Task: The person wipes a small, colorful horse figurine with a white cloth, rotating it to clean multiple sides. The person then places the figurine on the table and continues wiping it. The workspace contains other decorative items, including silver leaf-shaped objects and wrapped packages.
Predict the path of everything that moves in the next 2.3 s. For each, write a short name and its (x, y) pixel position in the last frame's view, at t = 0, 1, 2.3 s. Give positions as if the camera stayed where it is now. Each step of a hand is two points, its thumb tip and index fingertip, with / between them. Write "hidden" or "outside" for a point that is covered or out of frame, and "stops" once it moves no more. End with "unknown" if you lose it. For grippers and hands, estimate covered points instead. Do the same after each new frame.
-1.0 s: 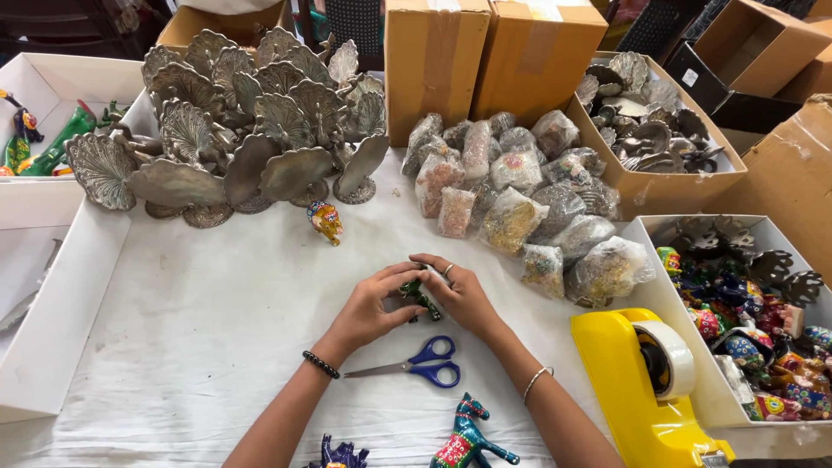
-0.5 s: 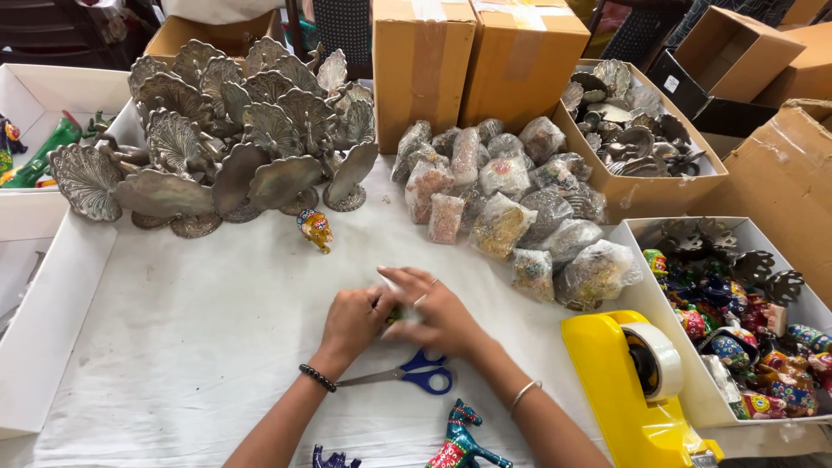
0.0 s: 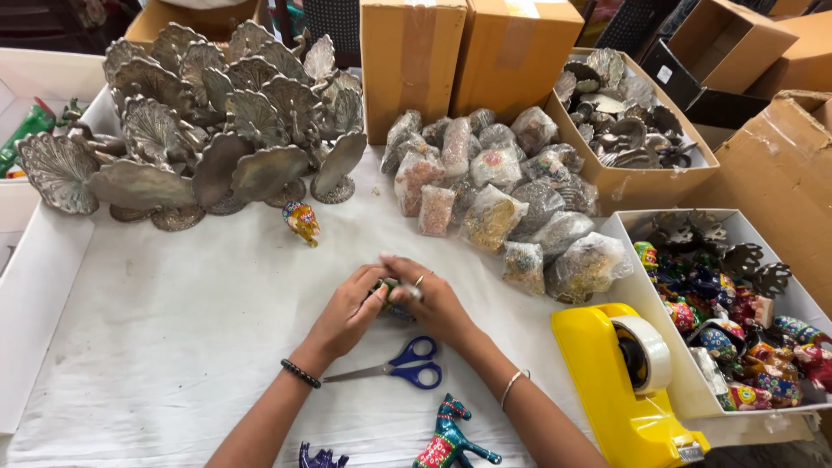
small dark green horse figurine: (389, 294) (382, 294) (427, 297)
white cloth: (406, 294) (401, 299) (438, 287)
left hand: (386, 293)/(393, 277) (398, 294)/(399, 290) (418, 324)/(424, 305)
right hand: (390, 299)/(386, 257) (402, 283)/(390, 255) (437, 254)/(423, 263)

